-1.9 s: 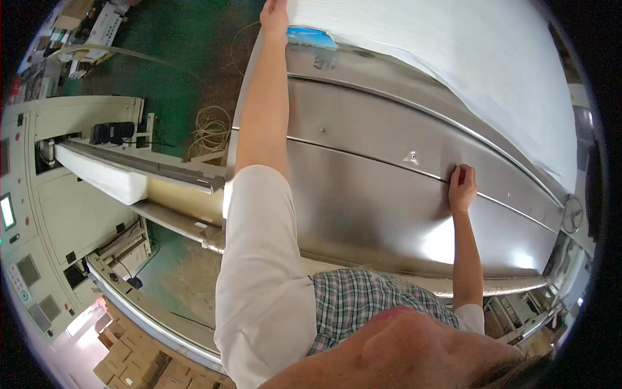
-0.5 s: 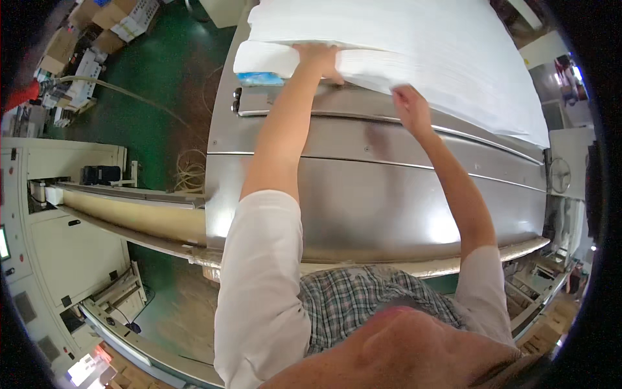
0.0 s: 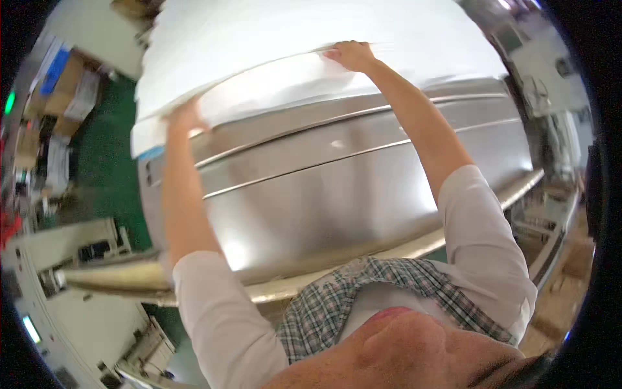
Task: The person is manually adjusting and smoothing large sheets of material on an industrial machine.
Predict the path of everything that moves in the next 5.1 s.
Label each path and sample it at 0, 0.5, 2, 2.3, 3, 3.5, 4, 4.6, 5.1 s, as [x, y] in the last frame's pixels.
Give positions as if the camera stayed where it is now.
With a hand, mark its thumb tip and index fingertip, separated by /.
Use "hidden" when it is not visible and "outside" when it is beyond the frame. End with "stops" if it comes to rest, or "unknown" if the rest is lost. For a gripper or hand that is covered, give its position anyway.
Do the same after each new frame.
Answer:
long stack of white tissue sheets: [287, 83] [365, 71] [412, 197] [402, 226] [383, 196] [375, 190] [340, 203] [323, 212] [357, 206]
left hand: [196, 133]/[188, 96] [182, 150]/[175, 118] [174, 252]/[161, 237] [199, 283]/[187, 267] [189, 231]/[201, 218] [235, 223]/[235, 209] [298, 261]/[291, 240] [147, 234]/[144, 230] [225, 217]/[223, 218]
right hand: [316, 53]/[326, 47] [466, 80]/[448, 53] [527, 153]/[526, 140] [518, 176]/[515, 162] [508, 130]/[502, 127] [491, 129]/[488, 119] [289, 218]/[288, 209] [303, 230]/[298, 230] [367, 209]/[360, 201]

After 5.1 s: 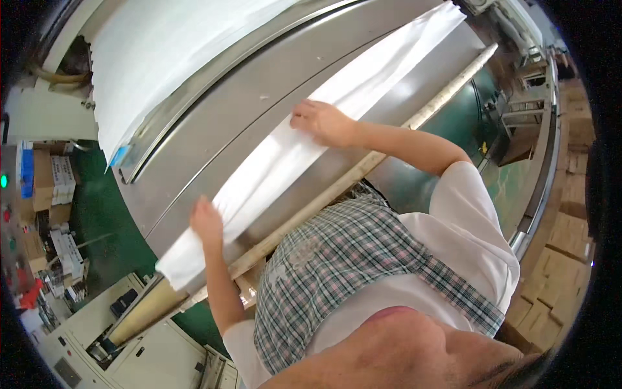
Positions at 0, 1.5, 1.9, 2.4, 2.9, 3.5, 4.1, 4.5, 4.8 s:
long stack of white tissue sheets: [306, 136] [343, 90] [327, 175] [315, 192] [277, 197] [230, 244] [166, 298] [90, 319] [90, 319]
left hand: [203, 203]/[203, 206] [211, 203]/[199, 206] [220, 228]/[204, 225] [227, 220]/[212, 219] [226, 213]/[211, 218] [315, 156]/[288, 150] [209, 224]/[202, 225] [150, 195]/[149, 196] [116, 163]/[130, 161]
right hand: [313, 132]/[299, 126] [405, 17]/[404, 16] [410, 77]/[398, 72] [386, 110]/[358, 106] [394, 80]/[386, 82] [310, 145]/[308, 147] [292, 92]/[290, 89] [300, 87]/[300, 84] [305, 84]/[306, 81]

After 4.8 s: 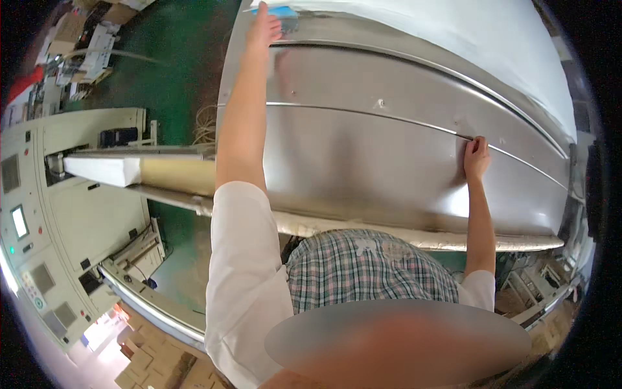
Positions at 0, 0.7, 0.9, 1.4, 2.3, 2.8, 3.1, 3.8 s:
long stack of white tissue sheets: [437, 44] [415, 38] [417, 30] [407, 17] [409, 20] [419, 32] [409, 32] [488, 66]
left hand: [264, 7]/[274, 19] [263, 24]/[267, 17] [261, 29]/[262, 28] outside outside [364, 35]/[365, 6] [354, 37]/[353, 4] [299, 43]/[299, 10]
right hand: [474, 141]/[476, 139] [476, 142]/[478, 142] [477, 142]/[479, 142] [477, 146]/[479, 145] [477, 144]/[478, 144] [414, 31]/[412, 24] [400, 12]/[404, 10] [545, 124]/[542, 94]

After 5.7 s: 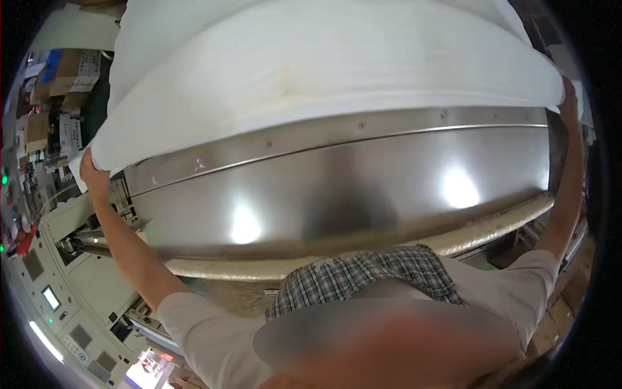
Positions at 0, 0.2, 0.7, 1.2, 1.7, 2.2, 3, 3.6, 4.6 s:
long stack of white tissue sheets: [326, 68] [344, 157] [347, 234] [346, 195] [340, 189] [281, 188] [267, 200] [316, 188] [339, 182]
left hand: [106, 159]/[92, 146] [123, 196]/[108, 184] [169, 252]/[159, 240] [162, 215]/[167, 201] [183, 205]/[186, 195] [228, 223]/[219, 211] [152, 199]/[150, 198] [164, 220]/[165, 220] [217, 200]/[204, 190]
right hand: [559, 99]/[565, 82] [553, 135]/[559, 120] [524, 198]/[526, 180] [533, 154]/[522, 138] [515, 123]/[512, 111] [359, 208]/[350, 197] [282, 221]/[262, 213] [424, 179]/[419, 159] [516, 115]/[512, 107]

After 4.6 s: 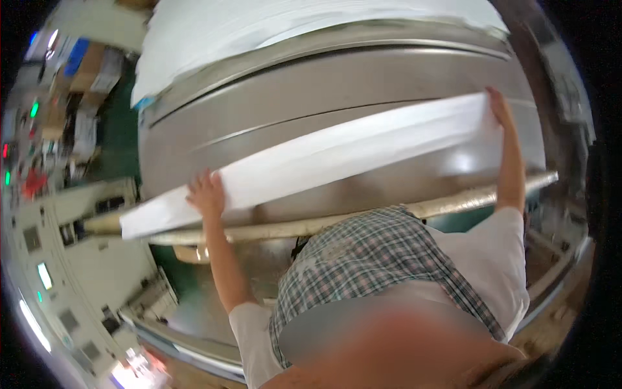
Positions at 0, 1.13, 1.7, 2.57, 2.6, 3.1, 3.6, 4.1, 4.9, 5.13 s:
long stack of white tissue sheets: [326, 156] [170, 226] [70, 225] [70, 225] [70, 225] [70, 225] [70, 225] [70, 225] hidden hidden
long stack of white tissue sheets: hidden hidden [277, 30] [277, 30] [277, 30] [278, 40] [283, 44] [291, 44] [275, 59] [296, 58]
left hand: [215, 178]/[204, 171] [217, 213]/[206, 205] [230, 222]/[225, 218] [131, 101]/[133, 100] [129, 100]/[133, 98] [132, 100]/[137, 97] [138, 93]/[142, 94] [183, 100]/[177, 71] [167, 118]/[157, 93] [160, 120]/[156, 97]
right hand: [488, 92]/[485, 88] [276, 190]/[273, 181] [314, 104]/[315, 102] [333, 116]/[337, 102] [333, 117]/[336, 102] [331, 116]/[334, 103] [335, 116]/[338, 103] [284, 95]/[279, 83] [323, 26]/[331, 10] [413, 39]/[394, 10]

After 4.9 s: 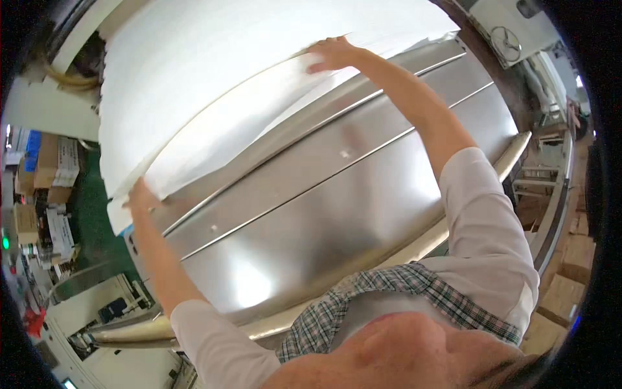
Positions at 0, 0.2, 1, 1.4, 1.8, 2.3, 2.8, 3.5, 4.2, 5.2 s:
long stack of white tissue sheets: [248, 112] [268, 106] [277, 110] [300, 105] [332, 202] [352, 245] [341, 222] [312, 193] [299, 193] [305, 202]
left hand: [158, 206]/[139, 179] [152, 209]/[139, 184] [131, 208]/[122, 194] [103, 245]/[88, 231] [157, 304]/[141, 294] [197, 333]/[184, 318] [172, 294]/[178, 278] [322, 267]/[318, 253] [231, 290]/[213, 279] [160, 303]/[157, 304]
right hand: [307, 71]/[308, 51] [392, 63]/[366, 36] [434, 36]/[431, 22] [479, 44]/[477, 28] [507, 113]/[502, 97] [502, 149]/[497, 134] [481, 104]/[469, 101] [376, 157]/[372, 149] [247, 288]/[239, 293] [226, 300]/[209, 301]

